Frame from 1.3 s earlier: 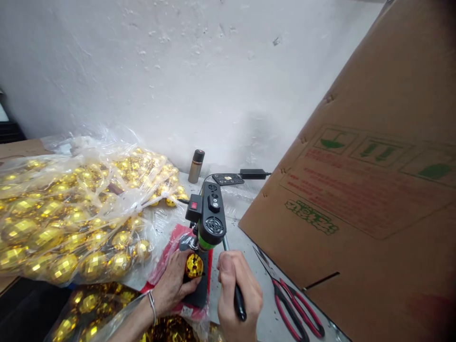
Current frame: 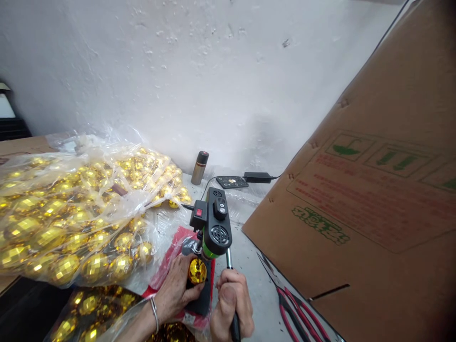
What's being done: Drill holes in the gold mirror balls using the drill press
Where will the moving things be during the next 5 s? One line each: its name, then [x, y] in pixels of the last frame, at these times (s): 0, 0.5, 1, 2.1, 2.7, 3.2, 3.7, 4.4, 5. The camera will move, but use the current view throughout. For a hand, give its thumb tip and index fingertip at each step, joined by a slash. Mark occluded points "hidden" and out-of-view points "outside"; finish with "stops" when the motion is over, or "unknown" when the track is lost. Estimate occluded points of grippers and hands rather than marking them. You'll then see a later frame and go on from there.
gold mirror ball: hidden hidden hidden [151, 241] [171, 255] [175, 272] [183, 270] [194, 267] [195, 272]
drill press lever with black grip: [232, 302] [227, 301] [225, 305] [237, 295] [236, 297] [235, 299] [247, 287] [247, 292] [247, 294]
left hand: [200, 284]/[198, 260] [200, 284]/[199, 260] [201, 283]/[199, 257] [146, 251]/[153, 236] [163, 267]/[178, 248] [179, 278]/[178, 258] unknown
right hand: [228, 284]/[214, 299] [223, 288]/[211, 299] [223, 288]/[212, 297] [227, 273]/[218, 290] [228, 275]/[218, 292] [229, 276]/[217, 294] [238, 260]/[227, 283] [238, 259]/[229, 286] [236, 262]/[228, 287]

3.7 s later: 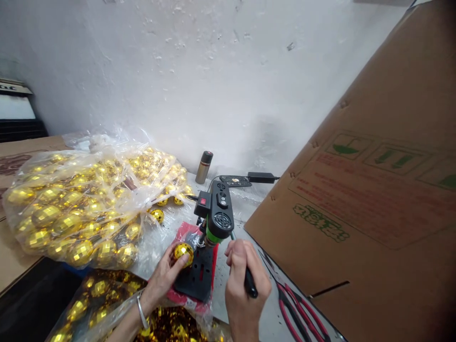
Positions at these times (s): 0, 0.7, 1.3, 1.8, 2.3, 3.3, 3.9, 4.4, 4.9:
gold mirror ball: [186, 261] [197, 259] [198, 264] [200, 264] [201, 265] [201, 263] [201, 262] [195, 291] hidden
drill press lever with black grip: [244, 269] [244, 272] [244, 275] [236, 284] [234, 287] [233, 285] [217, 281] [226, 281] [237, 281]
right hand: [237, 245]/[226, 266] [237, 245]/[229, 268] [236, 248]/[228, 269] [229, 262]/[220, 278] [228, 269]/[217, 282] [227, 268]/[216, 277] [216, 279]/[206, 284] unknown

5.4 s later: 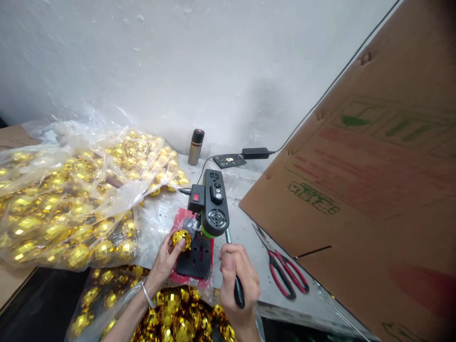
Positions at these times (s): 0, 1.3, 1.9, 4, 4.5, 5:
gold mirror ball: [182, 240] [198, 248] [198, 249] hidden hidden hidden
drill press lever with black grip: [235, 276] [234, 277] [231, 278] hidden hidden [244, 262]
left hand: [184, 239]/[181, 231] [200, 258]/[197, 237] [201, 259]/[198, 237] unknown

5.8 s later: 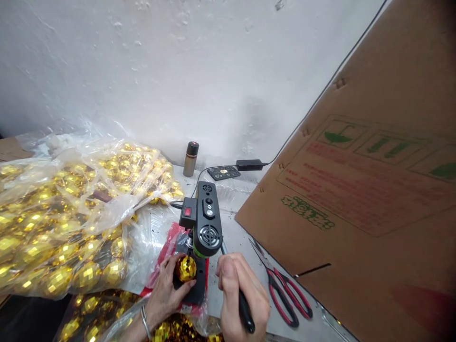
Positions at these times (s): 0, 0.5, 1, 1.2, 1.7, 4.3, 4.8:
drill press lever with black grip: [239, 294] [237, 302] [227, 302] [223, 302] [222, 302] hidden [227, 301]
left hand: [189, 278]/[183, 257] [191, 284]/[191, 259] stops
right hand: [224, 264]/[212, 284] [225, 268]/[212, 288] [220, 281]/[209, 302] [221, 289]/[208, 301] [220, 287]/[204, 300] unknown

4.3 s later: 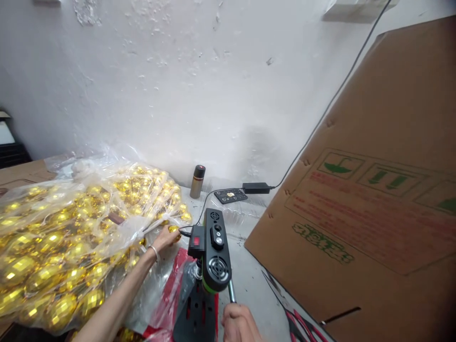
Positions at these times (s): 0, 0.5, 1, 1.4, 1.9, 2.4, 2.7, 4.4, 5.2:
gold mirror ball: hidden [181, 296] [193, 293] [199, 302] [200, 305] [200, 305] [201, 303] hidden hidden

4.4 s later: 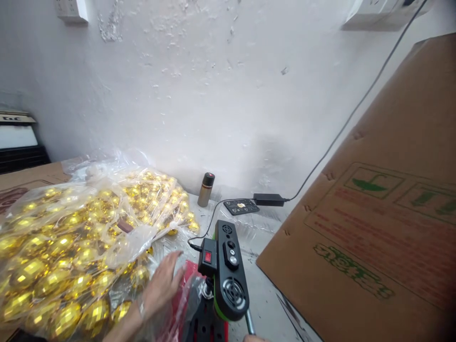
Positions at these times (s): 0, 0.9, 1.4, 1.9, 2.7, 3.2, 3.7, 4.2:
gold mirror ball: hidden [175, 265] [196, 315] [203, 327] stops
left hand: [179, 267]/[182, 255] [177, 256]/[179, 250] [199, 326]/[195, 299] outside/[207, 310] outside/[207, 317] outside/[207, 318] outside/[205, 316] outside/[206, 314]

